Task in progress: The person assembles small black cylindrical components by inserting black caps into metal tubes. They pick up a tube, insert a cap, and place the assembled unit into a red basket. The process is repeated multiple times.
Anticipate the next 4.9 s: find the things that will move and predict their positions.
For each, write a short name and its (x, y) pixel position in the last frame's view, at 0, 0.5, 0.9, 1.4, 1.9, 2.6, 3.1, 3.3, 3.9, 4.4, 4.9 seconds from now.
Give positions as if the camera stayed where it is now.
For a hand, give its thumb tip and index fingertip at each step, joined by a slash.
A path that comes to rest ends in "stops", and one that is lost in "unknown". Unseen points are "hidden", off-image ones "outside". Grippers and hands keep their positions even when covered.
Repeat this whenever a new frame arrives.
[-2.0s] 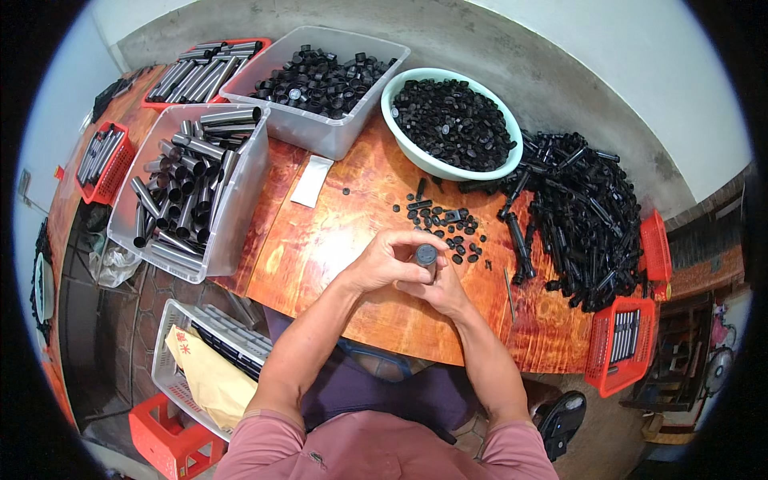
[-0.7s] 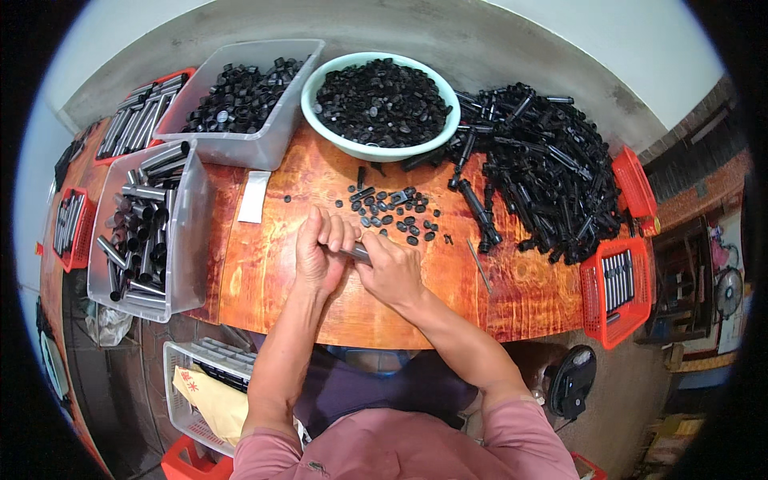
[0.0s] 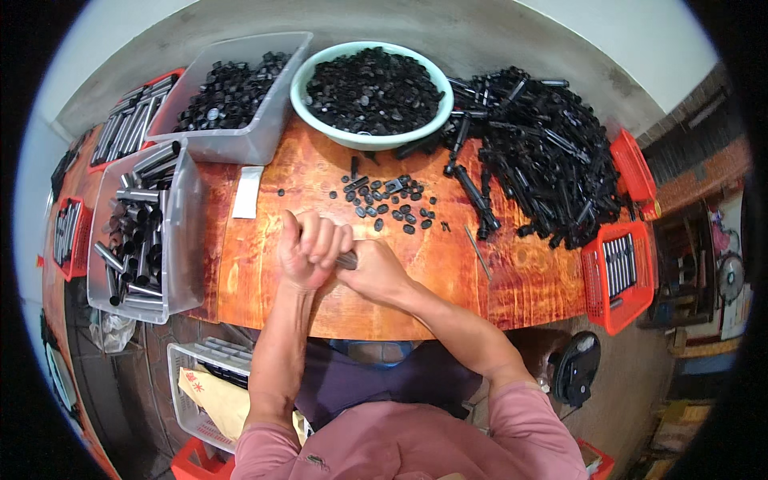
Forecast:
dark metal tube with side hole: (344, 259) (368, 241) (369, 235) (348, 244) (346, 237) (329, 253) (337, 242) (351, 240) (346, 234) (352, 234) (343, 233)
left hand: (279, 204)/(300, 251) (374, 263)/(382, 228) (376, 257)/(378, 220) (300, 201)/(317, 202) (306, 198)/(333, 215) (286, 203)/(291, 242) (288, 201)/(326, 190) (331, 207)/(343, 189) (313, 190)/(333, 184) (322, 191)/(333, 186) (307, 201)/(346, 192)
right hand: (339, 267)/(343, 259) (349, 262)/(354, 251) (345, 263)/(349, 246) (368, 242)/(369, 237) (365, 243)/(367, 232) (344, 262)/(341, 246) (331, 273)/(329, 258) (344, 265)/(339, 255) (358, 240)/(341, 244) (364, 235)/(343, 245) (348, 256)/(341, 237)

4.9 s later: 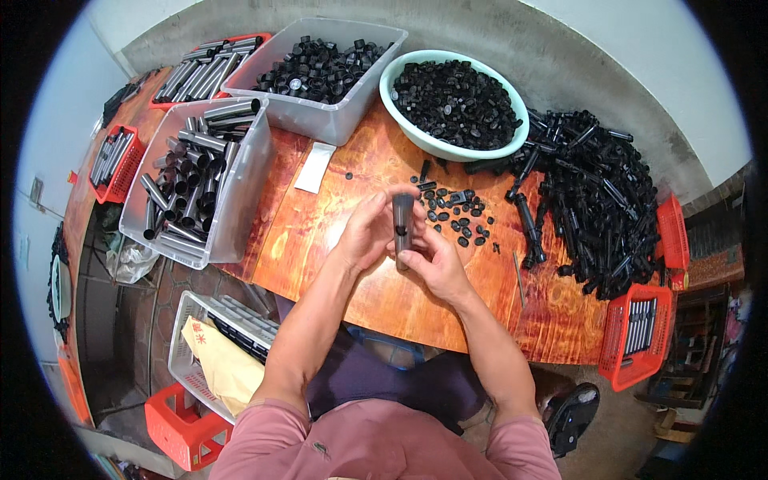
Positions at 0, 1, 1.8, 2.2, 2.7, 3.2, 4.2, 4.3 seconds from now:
dark metal tube with side hole: (402, 228) (407, 232) (404, 221) (376, 213) (384, 205) (391, 203) stops
left hand: (378, 189)/(415, 190) (406, 214)/(411, 229) (389, 181)/(404, 174) (360, 172)/(386, 167) (369, 171)/(392, 169) (376, 172)/(396, 165) (379, 177)/(401, 170) (381, 177)/(403, 174)
right hand: (400, 251)/(397, 232) (400, 251)/(409, 228) (406, 241)/(406, 224) (406, 243)/(408, 233) (466, 222)/(468, 217) (459, 215)/(460, 204) (414, 251)/(421, 240) (418, 248)/(425, 237)

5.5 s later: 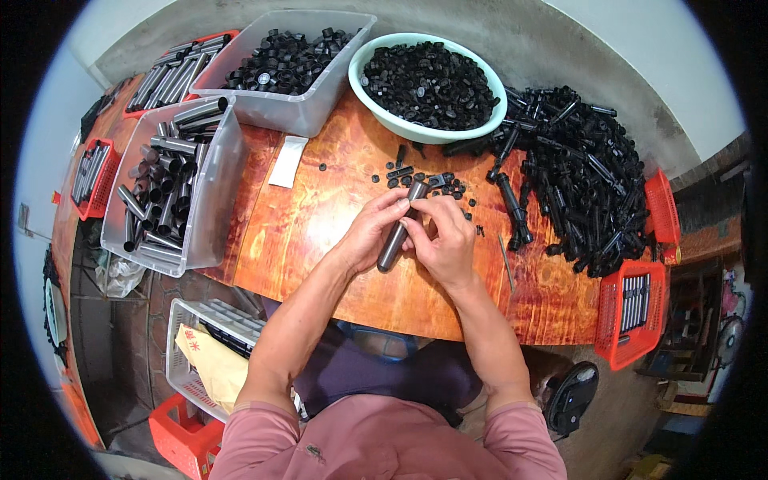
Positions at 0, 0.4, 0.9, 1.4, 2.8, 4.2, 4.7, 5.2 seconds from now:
dark metal tube with side hole: (401, 227) (396, 229) (405, 235) (401, 241) (393, 244) (377, 270) (384, 264) (343, 248)
small black oval cap: (409, 211) hidden hidden hidden hidden hidden hidden (382, 257)
left hand: (405, 197)/(419, 196) (400, 196)/(412, 204) (413, 206)/(426, 213) (411, 203)/(420, 231) (394, 257)/(402, 228) (385, 281)/(381, 266) (390, 276)/(387, 259) (333, 220)/(355, 227)
right hand: (411, 220)/(416, 204) (421, 202)/(424, 188) (425, 203)/(418, 203) (421, 209)/(415, 204) (410, 235)/(410, 228) (369, 222)/(378, 226) (373, 213)/(377, 215) (388, 210)/(387, 219)

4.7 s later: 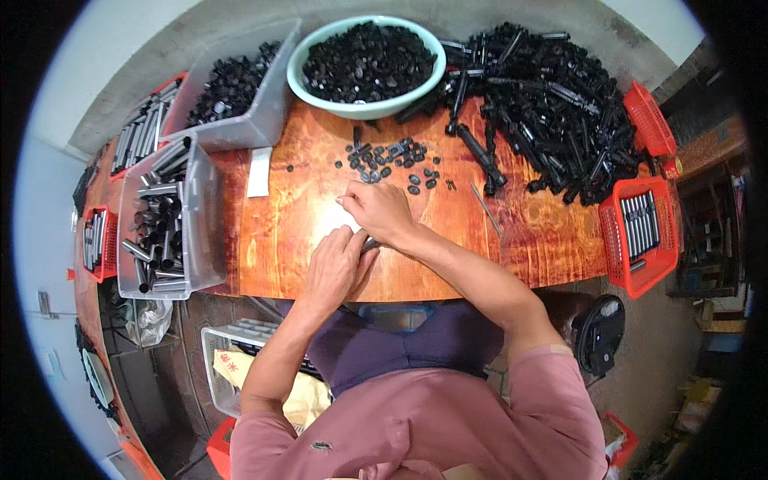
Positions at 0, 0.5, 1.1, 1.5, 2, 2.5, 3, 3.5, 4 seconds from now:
dark metal tube with side hole: (367, 241) (326, 237) (329, 239) (332, 239) (332, 238) (330, 238) (333, 236) (338, 237) (330, 243)
small black oval cap: hidden (363, 235) (382, 205) hidden hidden hidden hidden hidden hidden
small black oval cap: hidden hidden hidden hidden (372, 183) (354, 221) (357, 214) (328, 222) (325, 225)
left hand: (374, 251)/(366, 236) (310, 214)/(332, 215) (313, 217)/(331, 214) (316, 218)/(336, 215) (316, 218)/(333, 213) (312, 218)/(329, 213) (315, 219)/(330, 209) (322, 220)/(330, 203) (322, 220)/(333, 213)
right hand: (345, 197)/(351, 198) (356, 190)/(359, 199) (381, 212)/(380, 203) (389, 162)/(385, 152) (374, 182)/(372, 175) (358, 217)/(368, 206) (361, 220)/(365, 206) (339, 228)/(335, 214) (333, 234)/(328, 220)

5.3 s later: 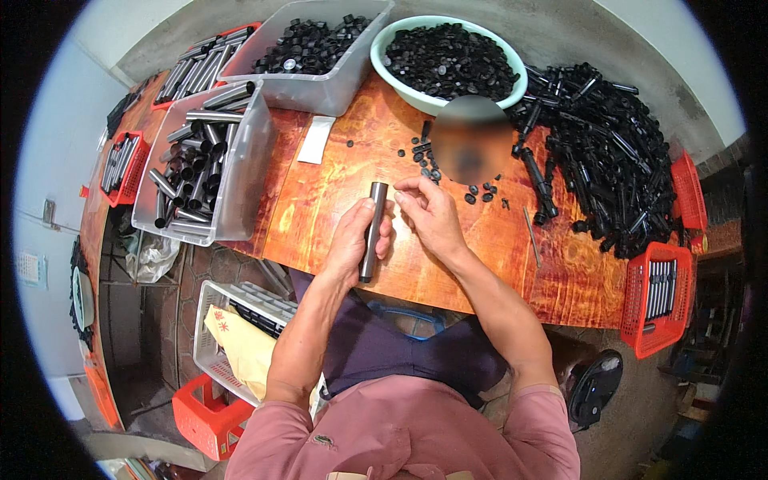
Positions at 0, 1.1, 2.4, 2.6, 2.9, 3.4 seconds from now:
dark metal tube with side hole: (372, 232) (393, 225) (387, 231) (387, 233) (389, 239) (388, 231)
left hand: (371, 199)/(389, 208) (396, 236)/(402, 209) (399, 240)/(390, 225) (398, 241)/(390, 226) (395, 246)/(391, 231) (400, 239)/(393, 221)
right hand: (398, 196)/(397, 190) (413, 222)/(415, 215) (383, 184)/(392, 187) (384, 186)/(393, 188) (386, 190)/(394, 193) (391, 182)/(399, 184)

